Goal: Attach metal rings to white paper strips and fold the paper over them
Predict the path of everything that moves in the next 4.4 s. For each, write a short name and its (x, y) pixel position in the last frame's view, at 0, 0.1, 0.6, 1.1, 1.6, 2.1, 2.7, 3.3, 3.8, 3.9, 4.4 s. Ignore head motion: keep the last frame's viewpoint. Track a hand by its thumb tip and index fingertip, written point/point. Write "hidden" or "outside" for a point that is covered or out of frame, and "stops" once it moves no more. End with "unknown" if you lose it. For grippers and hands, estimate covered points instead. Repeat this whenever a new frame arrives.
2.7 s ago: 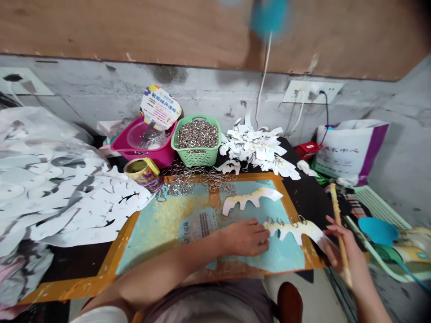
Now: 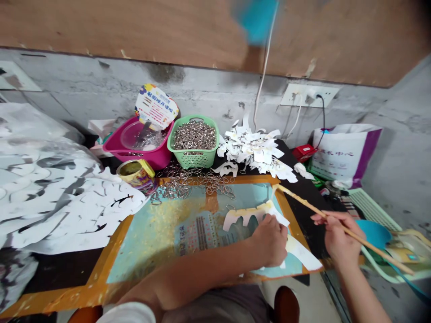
long wooden glue brush: (342, 228) (341, 227) (321, 219) (330, 225) (330, 226) (332, 228) (333, 229) stops
small metal ring: hidden hidden hidden (234, 194) (261, 201) stops
small metal ring: hidden hidden hidden hidden hidden hidden (233, 190) (242, 202) (242, 204) (242, 206) (243, 208)
left hand: (284, 246)/(280, 227) (285, 245)/(281, 226) (245, 214)/(250, 215) (232, 192)/(234, 195) (260, 197)/(260, 202) (253, 191)/(257, 192) (236, 192)/(236, 194) (243, 203)/(243, 207) (240, 199)/(240, 202) (241, 201)/(242, 204) (244, 203)/(248, 208)
right hand: (328, 216)/(324, 214) (331, 215)/(328, 211) (309, 219)/(308, 211) (320, 224)/(318, 216) (321, 225)/(317, 217) (323, 225)/(319, 218) (327, 226)/(321, 219) stops

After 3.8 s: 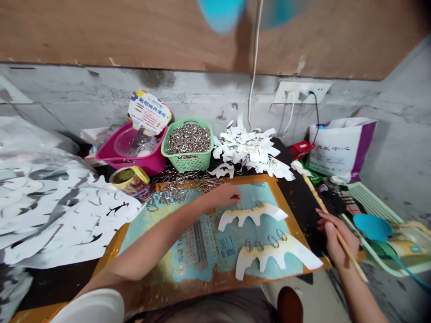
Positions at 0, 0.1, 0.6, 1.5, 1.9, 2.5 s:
left hand: (237, 201)/(238, 203) (238, 202)/(239, 205) (242, 204)/(246, 209) (232, 206)/(233, 210) (226, 207)/(231, 211) (186, 190)/(191, 193)

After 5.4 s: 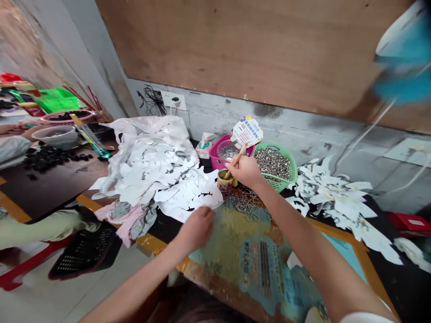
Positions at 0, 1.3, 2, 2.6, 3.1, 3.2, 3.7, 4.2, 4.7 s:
long wooden glue brush: (235, 162) (313, 238) (319, 274) (291, 278) (283, 299) (284, 300) (284, 305) (290, 305) (295, 312)
white notched paper strip: hidden (216, 233) (243, 265) stops
left hand: (206, 222)/(210, 215) (226, 264)/(237, 258) (241, 249)/(243, 234) (242, 255)/(244, 225) (242, 255)/(244, 226) (241, 255)/(244, 226) (242, 263)/(245, 226) (241, 266)/(245, 225) (241, 272)/(245, 227)
right hand: (228, 164)/(234, 171) (315, 232)/(313, 235) (296, 258)/(296, 250) (285, 275)/(275, 266) (283, 296)/(272, 283) (281, 295)/(272, 281) (282, 301)/(269, 291) (283, 294)/(273, 281) (287, 313)/(275, 291)

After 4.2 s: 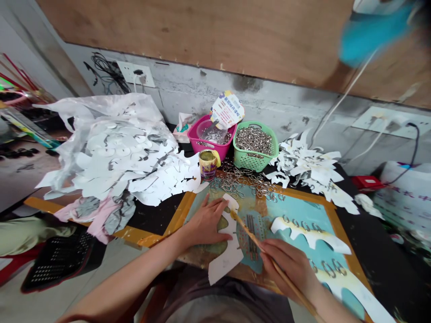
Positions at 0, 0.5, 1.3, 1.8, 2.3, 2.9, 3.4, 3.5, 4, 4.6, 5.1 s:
long wooden glue brush: (273, 263) (277, 267) (262, 274) (322, 235) (283, 221) (278, 219) (283, 225) (283, 225) (287, 235) (287, 240) (291, 240)
left hand: (229, 240)/(231, 203) (229, 245)/(231, 205) (230, 263)/(230, 229) (230, 263)/(229, 229) (229, 264)/(230, 228) (230, 269)/(230, 230) (231, 267)/(230, 230) (232, 267)/(230, 234) (234, 268)/(230, 243) (235, 271)/(231, 243) (235, 271)/(231, 243)
right hand: (267, 255)/(258, 246) (271, 270)/(259, 254) (278, 295)/(259, 285) (344, 220)/(298, 231) (275, 205)/(276, 216) (273, 208)/(274, 222) (276, 212)/(274, 224) (276, 212)/(275, 225) (279, 220)/(280, 236) (278, 223)/(279, 241) (286, 223)/(285, 240)

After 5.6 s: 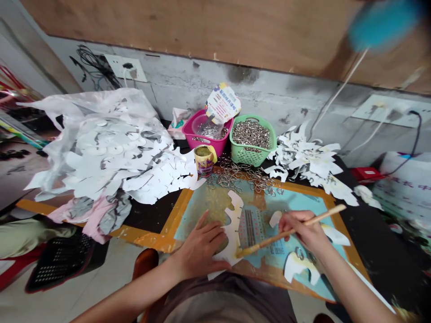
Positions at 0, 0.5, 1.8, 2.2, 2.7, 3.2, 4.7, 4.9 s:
long wooden glue brush: (291, 231) (294, 228) (218, 134) (254, 120) (290, 192) (301, 202) (306, 222) (297, 219)
left hand: (233, 267)/(229, 239) (233, 267)/(229, 239) (234, 268)/(228, 239) (234, 269)/(227, 240) (233, 268)/(228, 240) (232, 268)/(228, 239) (228, 207)/(233, 203) (228, 208)/(233, 203)
right hand: (283, 212)/(283, 230) (283, 212)/(282, 228) (203, 143)/(209, 147) (237, 121)/(236, 132) (279, 191)/(276, 195) (284, 201)/(280, 204) (288, 213)/(282, 215) (281, 210)/(275, 213)

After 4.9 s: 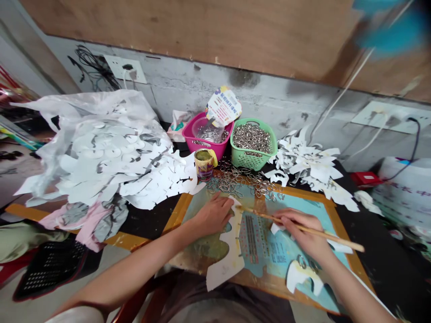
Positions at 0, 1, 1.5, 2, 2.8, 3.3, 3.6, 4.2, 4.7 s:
long wooden glue brush: (300, 228) (310, 228) (315, 233) (307, 225) (300, 245) (303, 253) (314, 276) (303, 311) (301, 313)
left hand: (229, 213)/(234, 208) (229, 214)/(233, 208) (229, 213)/(233, 208) (229, 214)/(233, 208) (229, 214)/(233, 209) (229, 213)/(234, 207) (235, 279)/(226, 266) (218, 276)/(223, 282) (218, 280)/(224, 282)
right hand: (284, 218)/(278, 220) (291, 219)/(284, 221) (291, 221)/(284, 224) (291, 215)/(285, 219) (290, 234)/(284, 240) (292, 246)/(284, 253) (293, 267)/(287, 274) outside (297, 298)/(285, 301)

